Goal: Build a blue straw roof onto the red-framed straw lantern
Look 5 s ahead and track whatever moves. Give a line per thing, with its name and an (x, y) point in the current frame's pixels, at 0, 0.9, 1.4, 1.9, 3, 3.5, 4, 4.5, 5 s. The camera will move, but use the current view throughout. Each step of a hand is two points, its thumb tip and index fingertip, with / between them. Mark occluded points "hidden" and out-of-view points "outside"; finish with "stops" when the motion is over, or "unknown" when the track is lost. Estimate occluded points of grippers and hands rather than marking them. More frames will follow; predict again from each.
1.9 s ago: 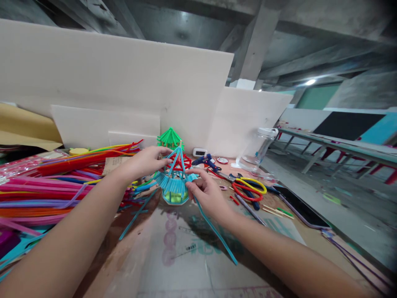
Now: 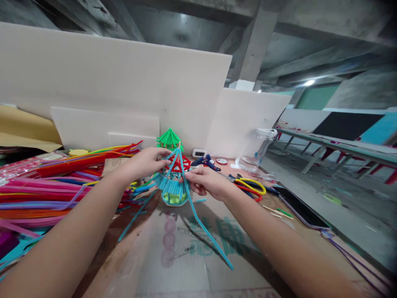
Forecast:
red-framed straw lantern with blue roof: (175, 180) (175, 180) (181, 181) (189, 183) (186, 183) (183, 182) (179, 181) stops
long blue straw: (209, 236) (209, 236) (213, 242) (220, 252) (215, 246) (214, 246) (209, 245) (213, 246) (210, 244)
left hand: (172, 162)/(175, 156) (172, 162)/(175, 156) (178, 162)/(182, 157) (186, 164)/(190, 157) (181, 162)/(186, 156) (178, 162)/(184, 156) (173, 160)/(176, 155) stops
right hand: (184, 174)/(184, 184) (181, 176)/(183, 186) (197, 157)/(196, 163) (195, 161)/(193, 164) (199, 160)/(201, 166) (188, 184)/(196, 189) (188, 175)/(192, 185) (185, 177)/(184, 188) (183, 177)/(184, 187)

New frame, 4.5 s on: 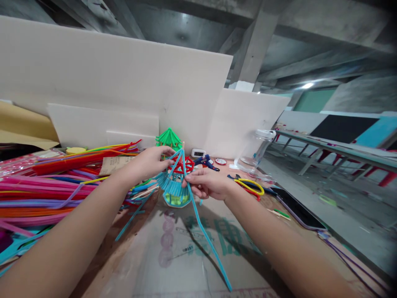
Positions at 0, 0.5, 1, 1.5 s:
right hand: (185, 177)/(183, 188) (182, 176)/(183, 187) (194, 167)/(197, 173) (190, 173)/(187, 172)

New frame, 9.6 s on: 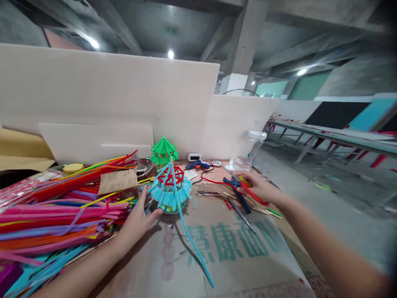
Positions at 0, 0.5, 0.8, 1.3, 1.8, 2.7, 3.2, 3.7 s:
long blue straw: (195, 249) (190, 245) (187, 242) (188, 245) (190, 248) (197, 254) (198, 257) (199, 258)
scissors with red and yellow handles: (245, 188) (231, 212) (231, 212) (231, 212) (231, 212) (228, 210) (235, 187) (234, 205)
left hand: (162, 206)/(149, 184) (169, 207)/(166, 196) (168, 208)/(166, 201) (168, 208)/(166, 201) (166, 209)/(164, 200) (170, 208)/(168, 197) (168, 209)/(165, 191) (167, 207)/(164, 189)
right hand: (237, 190)/(235, 177) (221, 182)/(221, 185) (203, 161)/(205, 160) (206, 173)/(207, 167) (206, 177)/(207, 172) (236, 216)/(222, 200) (230, 196)/(225, 179) (225, 214)/(217, 199)

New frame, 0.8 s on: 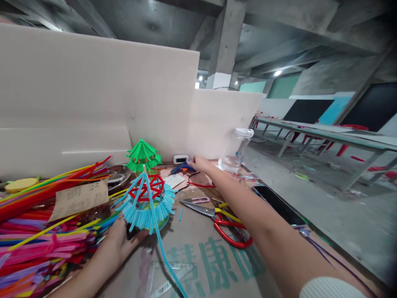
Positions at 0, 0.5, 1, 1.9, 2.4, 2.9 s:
long blue straw: (170, 269) (171, 273) (174, 275) (181, 285) (181, 294) (182, 294)
scissors with red and yellow handles: (221, 220) (221, 220) (221, 220) (218, 218) (223, 193) (224, 214)
dark blue hot glue gun: (184, 168) (188, 165) (187, 172) (187, 176) stops
left hand: (145, 227)/(143, 217) (144, 227)/(143, 217) (143, 227)/(142, 216) (147, 227)/(146, 211) (144, 229)/(141, 205) (144, 225)/(140, 203)
right hand: (188, 162)/(191, 162) (193, 176)/(194, 168) (192, 180)/(194, 174) (227, 225)/(210, 207) (218, 206)/(212, 184) (213, 229)/(204, 209)

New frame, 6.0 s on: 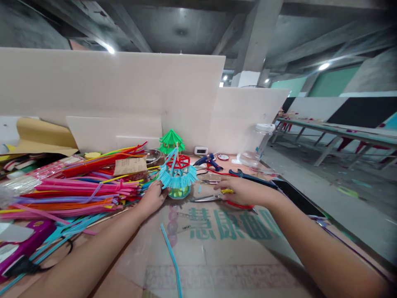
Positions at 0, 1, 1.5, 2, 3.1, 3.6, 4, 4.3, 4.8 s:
long blue straw: (174, 260) (224, 216) (222, 214) (222, 213) hidden hidden hidden hidden hidden
left hand: (170, 188)/(172, 185) (168, 188)/(172, 184) (162, 192)/(167, 187) unknown
right hand: (222, 198)/(213, 193) (200, 217)/(186, 214) (192, 210)/(185, 211) stops

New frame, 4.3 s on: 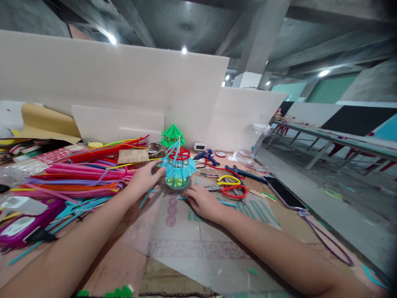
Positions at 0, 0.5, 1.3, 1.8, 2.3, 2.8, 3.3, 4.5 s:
dark blue hot glue gun: (205, 156) (205, 156) (205, 156) (205, 156) (205, 155) (209, 152) (218, 135) (206, 148)
right hand: (190, 197)/(183, 198) (190, 198)/(183, 199) (199, 187)/(193, 186) (215, 161)/(214, 161) (209, 162)/(211, 158) (209, 157)/(211, 156) (210, 141)/(208, 140) (199, 152)/(203, 156)

